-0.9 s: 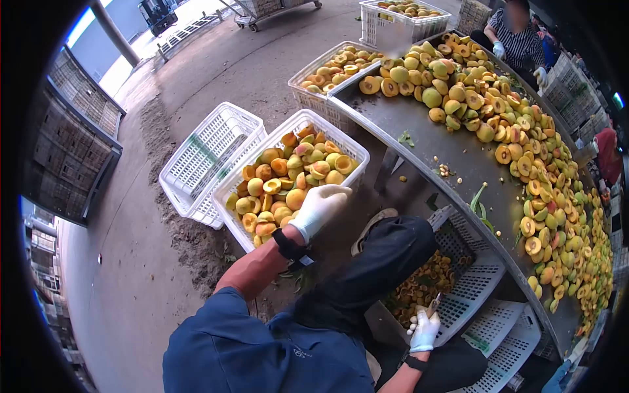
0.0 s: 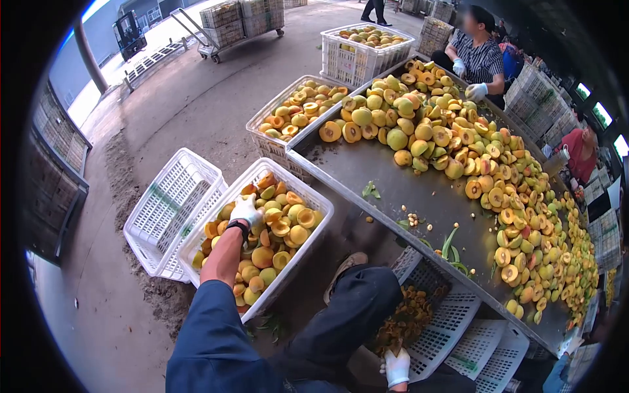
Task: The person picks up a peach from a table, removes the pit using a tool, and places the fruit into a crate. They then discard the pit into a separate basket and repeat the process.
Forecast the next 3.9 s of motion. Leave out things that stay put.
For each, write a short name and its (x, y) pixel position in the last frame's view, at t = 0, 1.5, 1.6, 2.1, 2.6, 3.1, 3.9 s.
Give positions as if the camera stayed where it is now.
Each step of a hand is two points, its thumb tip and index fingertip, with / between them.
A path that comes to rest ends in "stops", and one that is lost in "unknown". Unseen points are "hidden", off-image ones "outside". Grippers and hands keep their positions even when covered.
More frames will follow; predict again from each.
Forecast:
metal pitting tool: hidden (410, 342) (416, 347) (438, 350) (408, 342) (405, 347) (410, 341)
yellow peach half: hidden (498, 283) (494, 285) (459, 302) (412, 328) (411, 334) (416, 329)
left hand: (261, 210)/(252, 196) (503, 285)/(498, 283) (499, 285)/(495, 283) (465, 285)/(474, 296) (415, 310)/(429, 320) (419, 317)/(426, 327) (419, 310)/(430, 323)
right hand: (387, 351)/(388, 351) (402, 348)/(399, 352) (409, 351)/(403, 355) (425, 357)/(424, 352) (400, 347)/(404, 352) (396, 354)/(399, 355) (396, 350)/(399, 347)

